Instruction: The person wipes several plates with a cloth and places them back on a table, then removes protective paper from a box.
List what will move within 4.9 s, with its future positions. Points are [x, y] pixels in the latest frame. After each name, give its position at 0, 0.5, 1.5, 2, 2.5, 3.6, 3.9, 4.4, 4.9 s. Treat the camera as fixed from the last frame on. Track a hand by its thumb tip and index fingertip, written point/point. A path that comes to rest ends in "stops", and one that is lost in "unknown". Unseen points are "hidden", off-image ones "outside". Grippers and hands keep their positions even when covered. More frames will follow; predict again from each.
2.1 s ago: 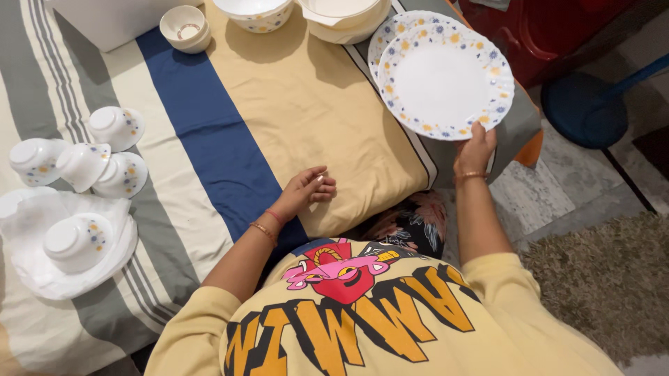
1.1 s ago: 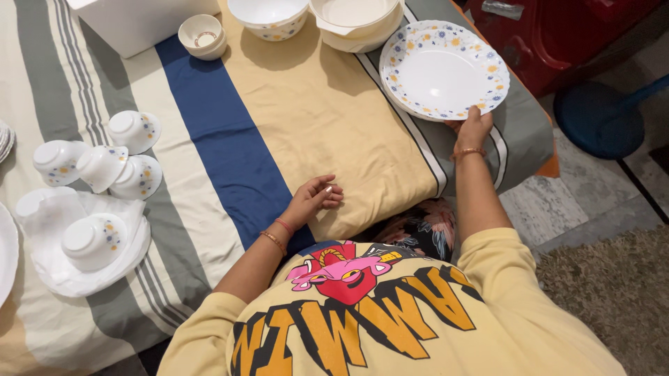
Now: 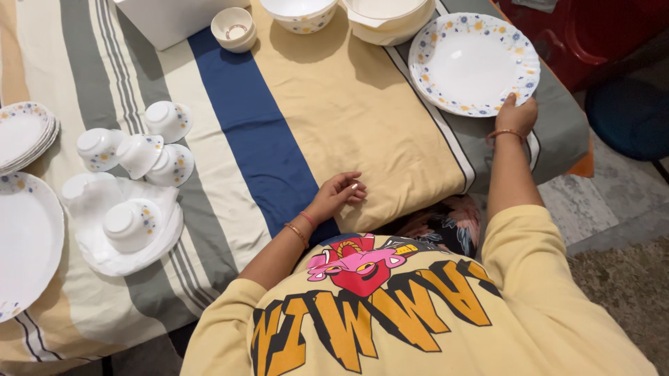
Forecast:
round floral dinner plate: [476, 64] [446, 77] stops
stack of small cream bowls: [233, 29] [233, 29] [220, 14] [272, 71] [442, 59] [425, 72] stops
white styrofoam box: [178, 18] [178, 18] [178, 18] [178, 18] [178, 18] [178, 18] [178, 18] outside outside
left hand: [352, 186]/[360, 174] [291, 153]/[288, 141] [272, 163]/[255, 135] [274, 163]/[258, 135] [271, 159]/[256, 135] [268, 158]/[250, 133] [267, 156]/[248, 130] [266, 159]/[249, 133] [263, 160]/[248, 136]
right hand: [512, 94]/[519, 99] [451, 97]/[498, 76] [239, 35]/[232, 27] [295, 91]/[290, 86] [443, 91]/[440, 83] [381, 62]/[385, 44] [257, 30]/[250, 11] outside outside

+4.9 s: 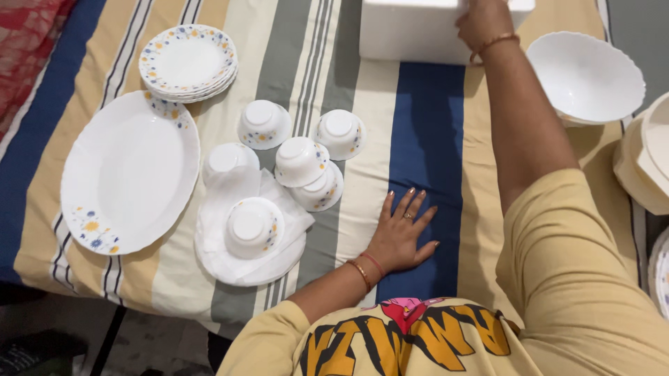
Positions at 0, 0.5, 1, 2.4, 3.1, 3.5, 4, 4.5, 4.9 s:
white styrofoam box: [437, 27] [448, 91] [473, 205] [460, 316] [478, 330] [479, 338] stops
bunch of cream soup spoons: hidden [487, 52] [487, 52] [493, 253] [566, 234] [551, 232] [571, 274] stops
thin white paper sheet: hidden hidden hidden hidden hidden hidden [474, 250] [483, 207] [467, 211]
left hand: [435, 244]/[433, 209] [423, 224]/[422, 204] [412, 285]/[413, 275] [445, 312]/[432, 304] [442, 307]/[435, 296] [456, 293]/[442, 280] [476, 285]/[473, 255] [492, 215]/[497, 200] [477, 196]/[478, 175]
right hand: [468, 24]/[462, 22] [473, 97]/[466, 72] [482, 231]/[480, 206] [485, 272]/[502, 220] [534, 233]/[558, 211] [529, 223]/[528, 211] [527, 240]/[548, 222] [542, 240]/[562, 220] [571, 227]/[593, 203]

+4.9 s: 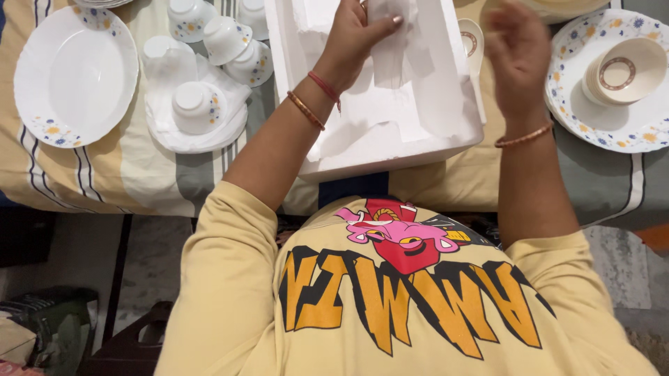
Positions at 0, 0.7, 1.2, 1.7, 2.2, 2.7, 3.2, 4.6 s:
thin white paper sheet: [392, 44] [403, 30] [402, 32] [416, 41] [392, 42] [392, 43] [393, 42] [391, 48]
left hand: [396, 20]/[396, 1] [378, 27]/outside [375, 22]/[366, 19] [364, 7]/[374, 7] [355, 10]/[390, 4] [358, 13]/[397, 16] [359, 13]/[396, 12] [368, 18]/[394, 11]
right hand: [488, 38]/[505, 7] [437, 28]/[442, 27] [443, 27]/[447, 27] [431, 46]/[437, 45] [400, 90]/[405, 89] [400, 92]/[404, 91] unknown

